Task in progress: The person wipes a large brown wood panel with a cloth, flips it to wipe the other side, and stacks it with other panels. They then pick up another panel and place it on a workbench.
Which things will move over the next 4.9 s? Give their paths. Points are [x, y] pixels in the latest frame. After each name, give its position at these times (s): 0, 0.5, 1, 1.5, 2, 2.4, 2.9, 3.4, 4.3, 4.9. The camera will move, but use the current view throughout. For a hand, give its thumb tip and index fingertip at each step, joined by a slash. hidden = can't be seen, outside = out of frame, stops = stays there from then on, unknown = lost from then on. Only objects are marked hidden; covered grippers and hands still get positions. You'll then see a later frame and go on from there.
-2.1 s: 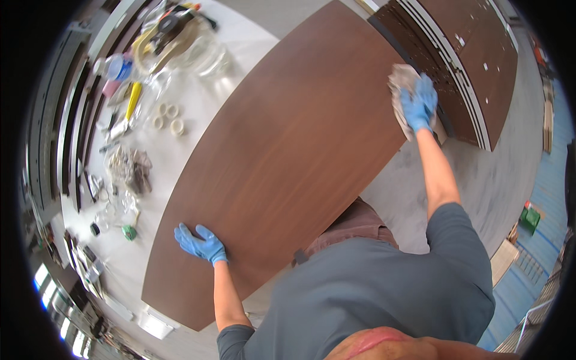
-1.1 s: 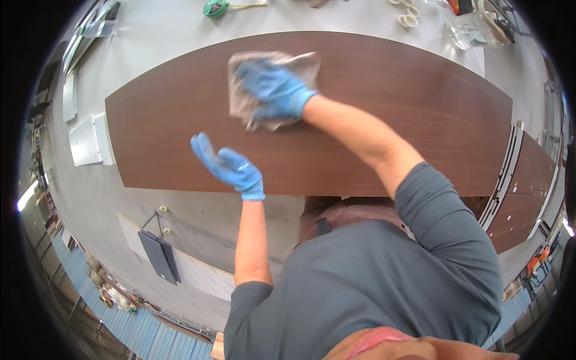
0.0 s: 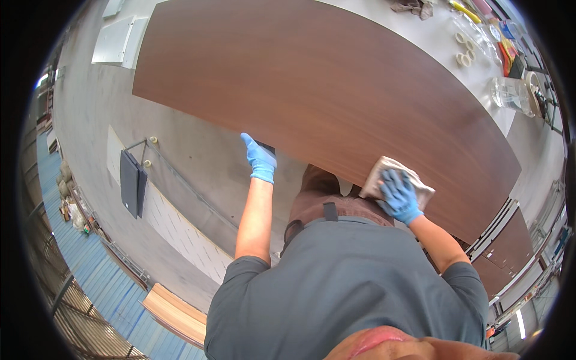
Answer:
beige wiping cloth: [396, 186] [224, 98] [224, 34] [367, 54] [493, 159] [478, 202] [332, 147] [462, 220] [358, 158] [250, 116]
left hand: [240, 133]/[257, 124] [213, 168]/[231, 158] [219, 166]/[238, 162] [241, 134]/[260, 128] [279, 142]/[270, 129] [275, 139]/[269, 130] [251, 119]/[268, 119] [242, 119]/[258, 116] [239, 130]/[263, 127] [202, 168]/[219, 166]
right hand: [380, 200]/[381, 181] [207, 116]/[202, 89] [201, 40]/[208, 15] [346, 48]/[361, 24] [498, 144]/[509, 143] [481, 189]/[494, 194] [307, 159]/[319, 137] [461, 214]/[478, 217] [328, 172]/[353, 143] [238, 135]/[226, 121]

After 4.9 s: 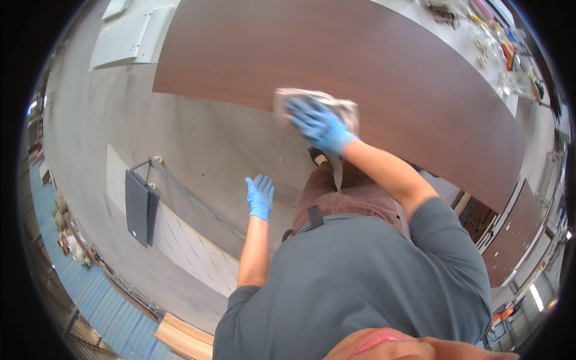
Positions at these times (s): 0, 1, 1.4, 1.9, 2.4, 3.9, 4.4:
beige wiping cloth: [316, 112] [201, 86] [270, 93] [194, 72] [165, 75] outside outside
left hand: [245, 178]/[261, 175] [199, 158]/[214, 158] [210, 157]/[223, 161] [206, 152]/[220, 155] [205, 140]/[219, 143] [258, 103]/[279, 109] [230, 123]/[249, 124]
right hand: [306, 131]/[292, 115] [184, 105]/[174, 90] [249, 112]/[249, 92] [167, 86]/[172, 72] [156, 48]/[156, 58] [420, 134]/[442, 121] [331, 161]/[324, 143]

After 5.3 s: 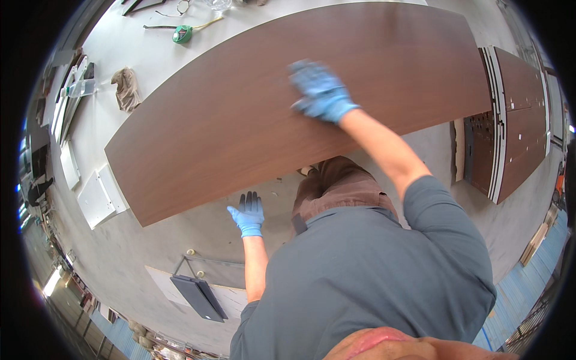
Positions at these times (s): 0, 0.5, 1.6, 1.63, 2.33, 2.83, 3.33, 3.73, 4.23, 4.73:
large brown wood panel: [292, 90] [292, 90] [292, 90] [292, 90] [284, 79] [276, 80] [265, 65] [259, 51] [264, 75] [271, 74]
left hand: [225, 207]/[241, 193] [224, 189]/[245, 171] [224, 182]/[241, 171] [222, 186]/[239, 174] [218, 177]/[229, 164] [200, 201]/[206, 188] [99, 269]/[114, 214] [71, 201]/[60, 190] [109, 206]/[114, 194] [185, 201]/[132, 200]
right hand: [304, 104]/[301, 79] [413, 151]/[431, 136] [271, 130]/[266, 101] [265, 151]/[255, 125] [371, 132]/[357, 116] [403, 125]/[381, 108] [459, 62]/[432, 23] [427, 6]/outside [439, 36]/[456, 3] [434, 19]/outside

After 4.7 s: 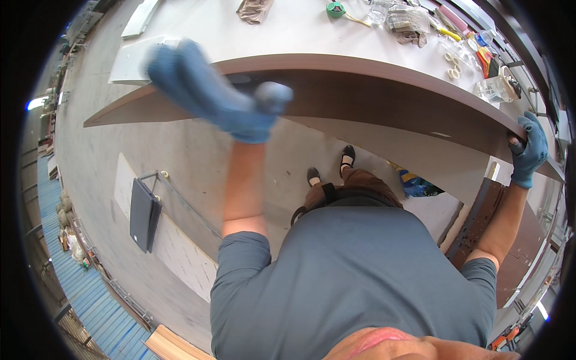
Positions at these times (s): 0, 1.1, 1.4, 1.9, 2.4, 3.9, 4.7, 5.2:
large brown wood panel: [351, 90] [353, 95] [358, 96] [389, 107] [424, 145] [434, 270] [452, 308] [447, 331]
left hand: [293, 97]/[238, 56] [266, 147]/[266, 156] [244, 115]/[261, 101] [242, 112]/[260, 96] [242, 119]/[253, 113] [396, 177]/[402, 167] [478, 252]/[475, 251] [477, 287]/[475, 285]
right hand: [505, 132]/[522, 120] [503, 136]/[517, 122] [501, 145]/[516, 123] [510, 142]/[520, 132] [500, 169]/[521, 174] [449, 319]/[441, 315] [433, 341]/[425, 340] [418, 359]/[410, 357]

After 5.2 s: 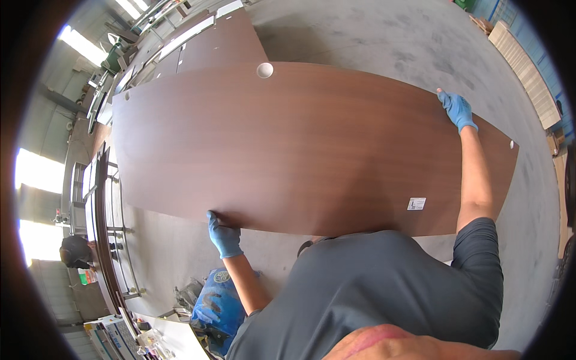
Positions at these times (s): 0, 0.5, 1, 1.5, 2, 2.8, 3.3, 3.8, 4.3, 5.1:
large brown wood panel: [315, 148] [340, 61] [324, 21] [301, 7] [273, 4] [250, 15] [247, 23] [248, 34] [249, 39] [244, 42]
left hand: [211, 213]/[218, 209] [251, 101]/[256, 102] [261, 45]/[264, 46] [260, 37]/[263, 37] [250, 36]/[251, 37] [263, 33]/[264, 38] [268, 30]/[270, 36] [269, 32]/[273, 36] [266, 41]/[270, 44] [267, 47]/[271, 50]
right hand: [437, 88]/[446, 104] [419, 24]/[430, 37] outside/[394, 2] outside outside [228, 0]/[231, 0] [218, 20]/[222, 19] [215, 29]/[219, 27] [214, 35]/[218, 33] [216, 35]/[219, 35]

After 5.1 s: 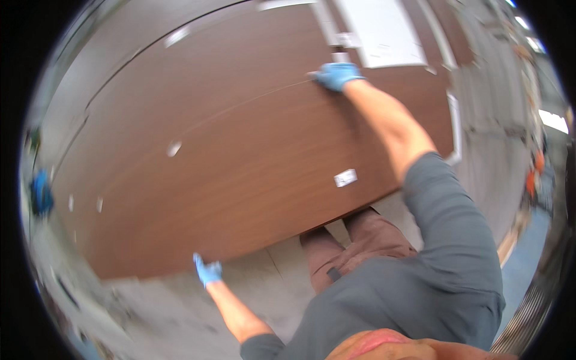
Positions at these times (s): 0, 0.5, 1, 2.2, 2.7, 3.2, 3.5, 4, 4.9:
left hand: [193, 254]/[200, 248] [189, 255]/[196, 251] [194, 250]/[201, 246] [217, 245]/[221, 241] [187, 270]/[187, 263] [200, 254]/[206, 240] [201, 269]/[212, 258] [195, 246]/[199, 243] [311, 187]/[300, 165]
right hand: [313, 76]/[326, 79] [310, 76]/[325, 81] [316, 79]/[329, 83] [313, 56]/[325, 57] [258, 135]/[247, 119] [175, 173]/[165, 157] [233, 280]/[218, 275] [213, 178]/[201, 158] [376, 178]/[388, 166]

